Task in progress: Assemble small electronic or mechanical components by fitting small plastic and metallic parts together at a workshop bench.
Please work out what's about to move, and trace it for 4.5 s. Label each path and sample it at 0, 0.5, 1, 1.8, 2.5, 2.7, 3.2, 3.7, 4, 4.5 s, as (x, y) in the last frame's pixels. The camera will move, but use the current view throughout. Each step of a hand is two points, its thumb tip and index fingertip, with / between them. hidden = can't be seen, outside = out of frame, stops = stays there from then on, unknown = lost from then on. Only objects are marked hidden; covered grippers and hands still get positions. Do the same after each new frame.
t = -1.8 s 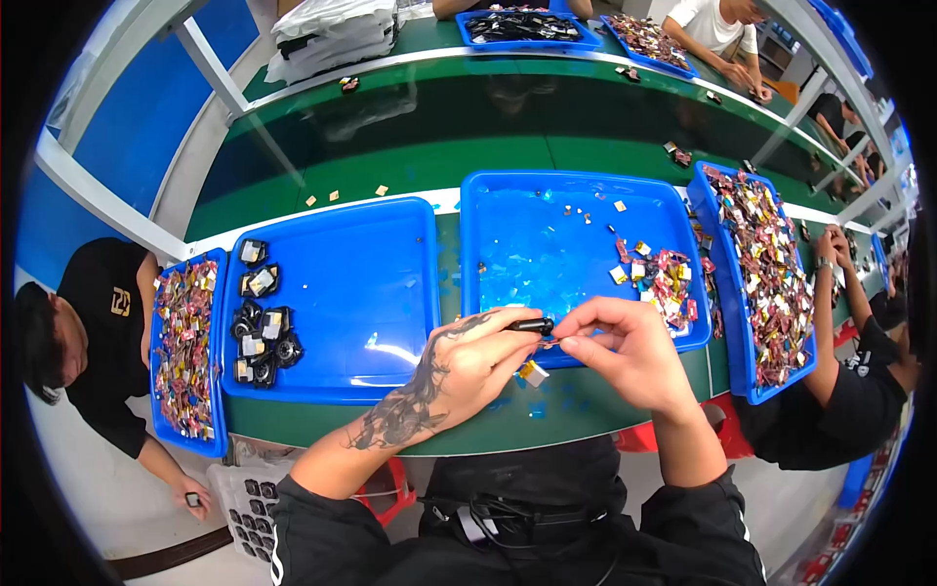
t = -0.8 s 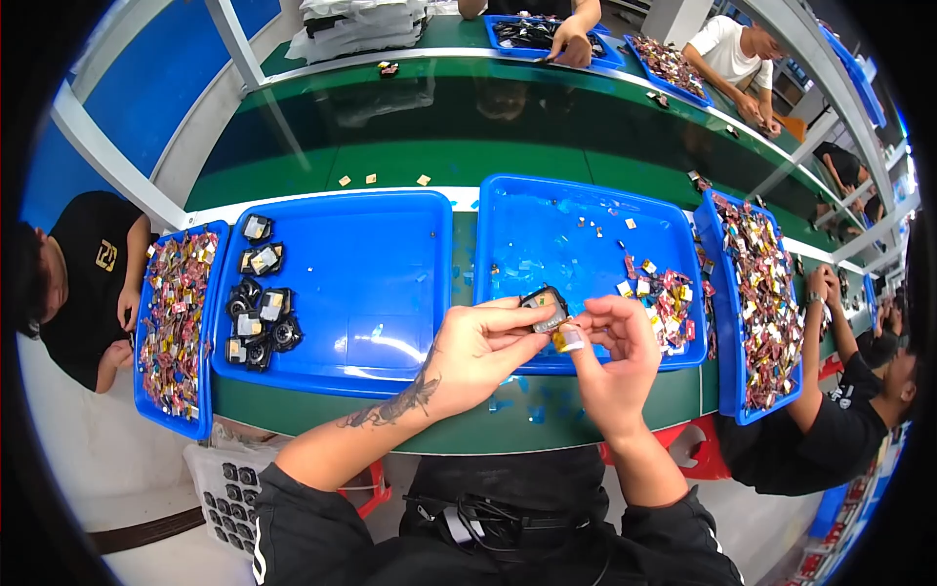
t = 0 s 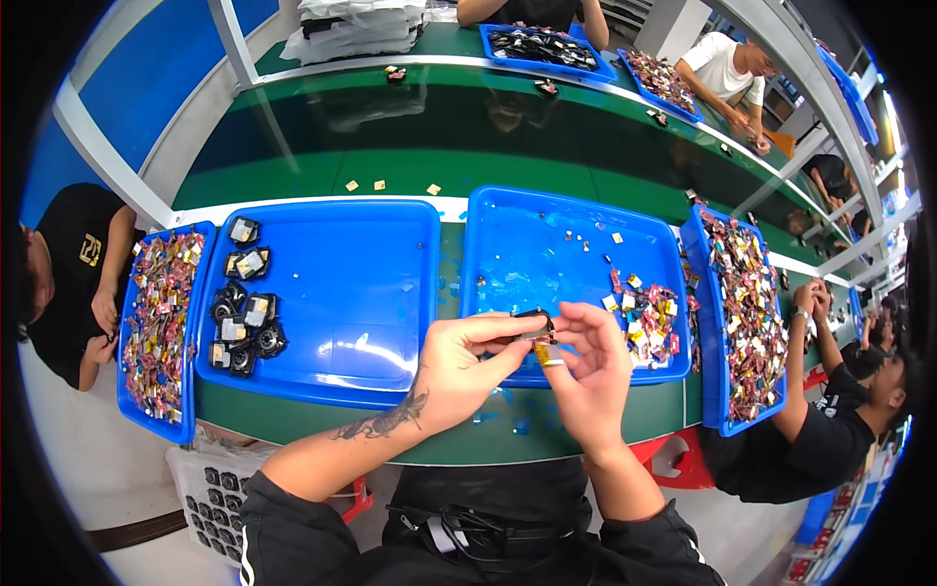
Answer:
black plastic housing with wired board and battery: (533, 321) (454, 245) (542, 163) (619, 165) stops
black square plastic housing: hidden hidden hidden (307, 278) (493, 296) (500, 320) (485, 300) (501, 298) (509, 299) (528, 307)
red circuit board with wired battery: hidden hidden hidden hidden (529, 342) (545, 350) (515, 329) (502, 367) hidden hidden
left hand: (525, 348)/(540, 318) (465, 293)/(455, 235) unknown
right hand: (543, 350)/(566, 306) (537, 243)/(533, 203) (563, 171)/(568, 154) (608, 263)/(611, 254) (544, 327)/(540, 322) (541, 322)/(536, 329) (531, 322)/(530, 301) (509, 343)/(505, 326) (522, 324)/(525, 305) (531, 327)/(532, 316)

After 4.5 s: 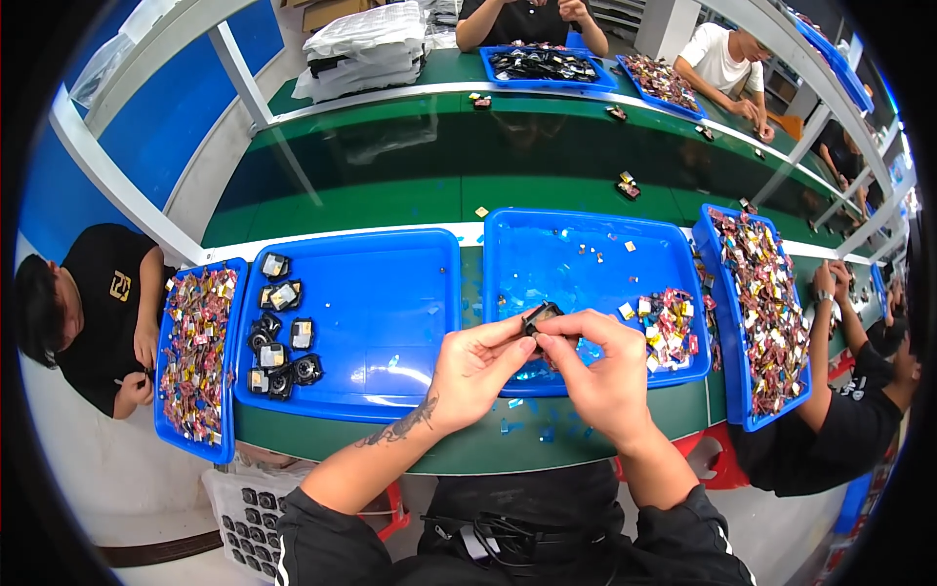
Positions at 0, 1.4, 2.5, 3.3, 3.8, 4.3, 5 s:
black square plastic housing: (543, 321) (546, 341) (528, 329) (591, 198) stops
black square plastic housing: (302, 334) (302, 334) (302, 334) (353, 293) (493, 290) (512, 312) (510, 314)
red circuit board with wired battery: hidden (551, 380) (531, 359) (590, 188) stops
left hand: (529, 341)/(543, 313) (529, 364)/(543, 347) (537, 348)/(524, 288) (357, 288)/(351, 281) (499, 291)/(505, 267) (549, 344)/(547, 335) (541, 349)/(539, 341)
right hand: (547, 339)/(548, 329) (570, 354)/(573, 348) (549, 340)/(565, 307) (600, 184)/(604, 172) (637, 305)/(638, 293) (592, 310)/(579, 308) (562, 356)/(567, 323)

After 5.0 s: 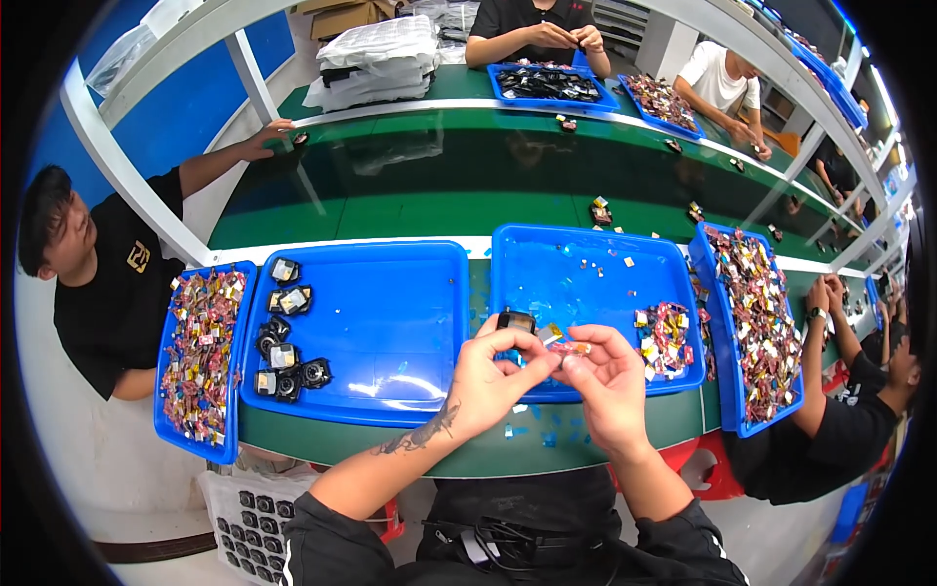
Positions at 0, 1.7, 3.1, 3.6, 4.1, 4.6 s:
black square plastic housing: (515, 324) (519, 343) (517, 317) (522, 336) (531, 355) (516, 342)
red circuit board with wired battery: (562, 344) outside hidden hidden hidden hidden
left hand: (545, 357)/(543, 350) (520, 341)/(529, 328) (529, 340)/(538, 324) (554, 370)/(554, 348) (550, 377)/(553, 366) (551, 365)/(546, 350)
right hand: (565, 363)/(571, 332) (682, 8)/outside (657, 312)/(648, 295) (563, 361)/(560, 357) (565, 365)/(563, 370) (557, 358)/(554, 347)

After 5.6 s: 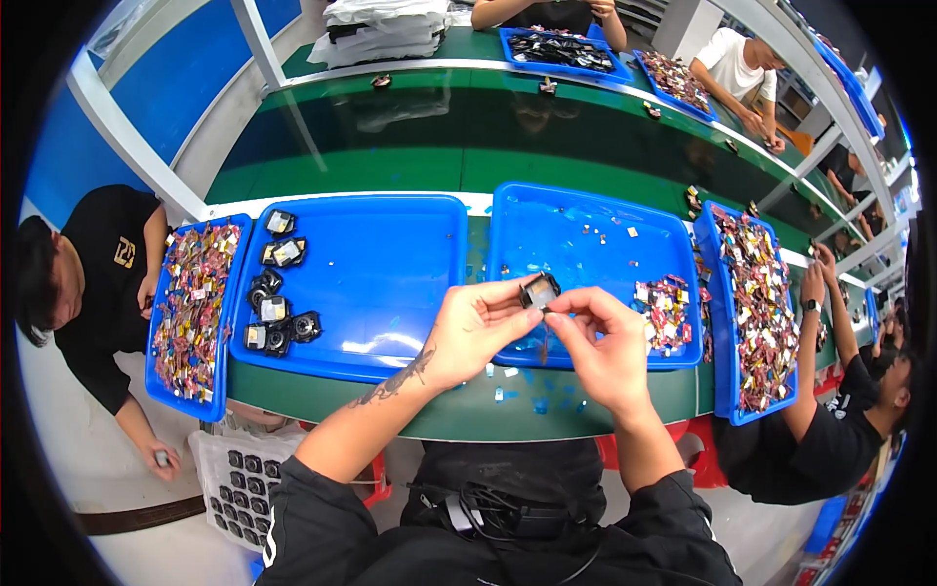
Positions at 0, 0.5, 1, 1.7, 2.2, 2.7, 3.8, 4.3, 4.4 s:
black square plastic housing: (539, 292) (558, 296) (562, 302) (544, 305) (558, 320) (553, 302) (492, 311) (584, 169) (611, 171)
black square plastic housing: (306, 327) (306, 327) (306, 327) (306, 327) (306, 327) (306, 327) (306, 327) (311, 320) (327, 295)
red circuit board with wired battery: (545, 343) (552, 339) (556, 345) (561, 332) (556, 317) (551, 318) (492, 314) (580, 162) (610, 164)
left hand: (536, 315)/(543, 280) (532, 320)/(547, 282) (529, 319)/(545, 287) (529, 326)/(553, 306) (545, 338)/(559, 328) (547, 337)/(555, 311) (536, 316)/(509, 245) (311, 340)/(308, 305) (329, 316)/(327, 283)
right hand: (552, 318)/(556, 306) (548, 315)/(553, 307) (553, 308)/(576, 309) (565, 322)/(562, 314) (563, 332)/(572, 311) (562, 323)/(582, 294) (551, 303)/(565, 262) (578, 176)/(591, 160) (612, 161)/(622, 151)

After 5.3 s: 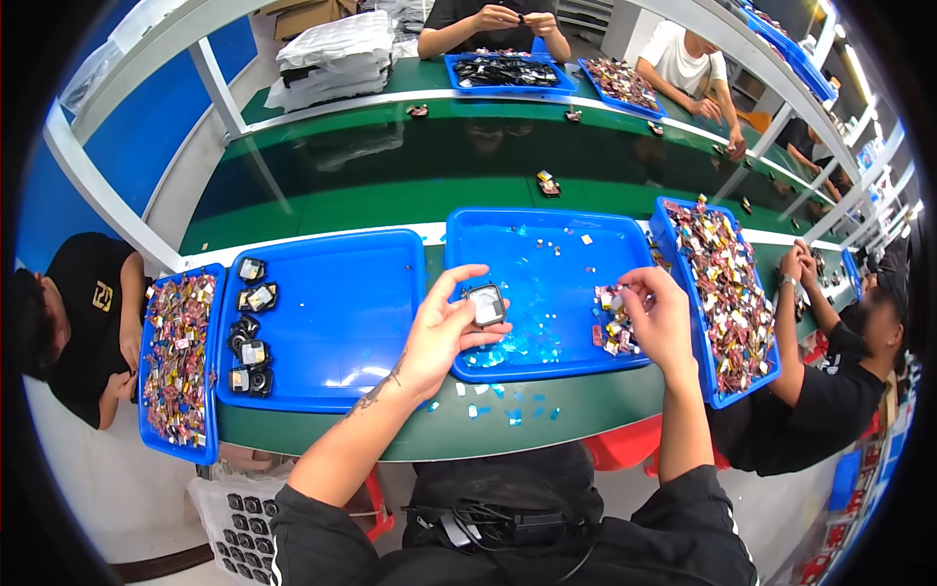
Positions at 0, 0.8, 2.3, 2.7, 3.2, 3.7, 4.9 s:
black square plastic housing: (485, 305) (473, 304) (499, 306) (495, 306) (505, 307) (512, 319) (513, 336)
red circuit board with wired battery: (618, 297) (476, 336) (509, 349) (493, 355) (504, 354) (520, 364) (517, 369)
left hand: (476, 296)/(486, 274) (502, 333)/(499, 324) (496, 323)/(503, 294) (490, 315)/(502, 305) (497, 330)/(508, 300) (501, 339)/(515, 312) (508, 361)/(518, 343)
right hand: (627, 293)/(625, 283) (515, 324)/(520, 317) (507, 329)/(510, 324) (514, 330)/(513, 313) (512, 326)/(514, 315) (516, 336)/(530, 336) (534, 345)/(534, 349)

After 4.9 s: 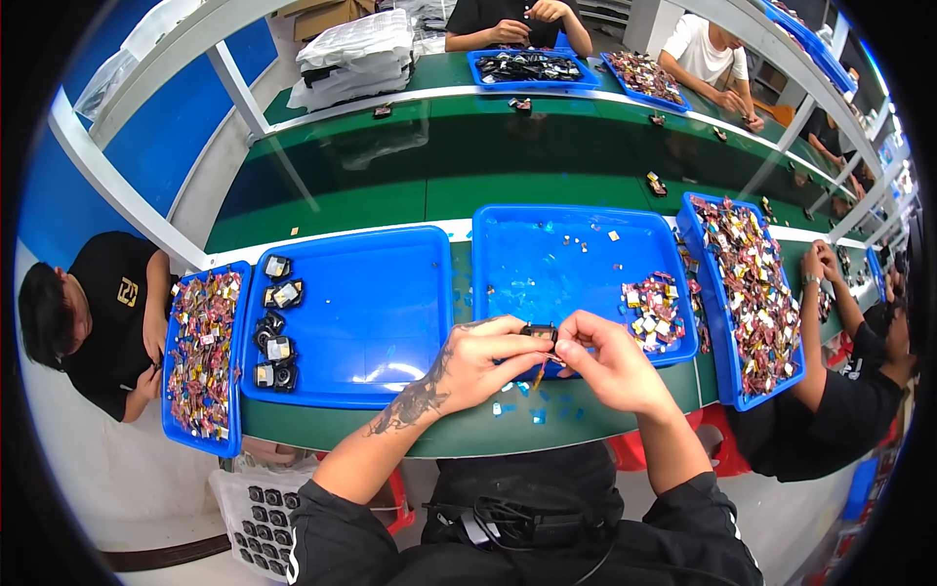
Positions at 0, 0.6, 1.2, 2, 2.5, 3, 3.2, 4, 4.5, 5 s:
black square plastic housing: (539, 334) (538, 322) (529, 315) (577, 180) (612, 157) stops
black square plastic housing: (278, 349) (278, 349) (278, 349) (277, 344) (496, 275) (516, 287) (506, 271) (513, 298) (505, 299) (510, 281)
red circuit board with wired battery: (542, 368) (542, 344) (529, 336) (572, 176) (608, 153) stops
red circuit board with wired battery: hidden hidden hidden hidden (632, 292) (562, 304) (541, 295) (536, 321) (533, 337) (527, 317)
left hand: (534, 358)/(545, 340) (536, 350)/(546, 329) (529, 332)/(537, 304) (290, 352)/(279, 338) (495, 279)/(498, 262) (546, 333)/(546, 312) (543, 311)/(531, 300) (532, 317)/(527, 311) (530, 327)/(529, 316) (527, 314)/(532, 298)
right hand: (560, 343)/(561, 347) (557, 343)/(569, 320) (546, 327)/(565, 301) (564, 200)/(584, 182) (636, 292)/(641, 283) (554, 302)/(558, 293) (547, 293)/(547, 286) (540, 304)/(538, 303) (546, 282)/(544, 282) (545, 301)/(542, 289)

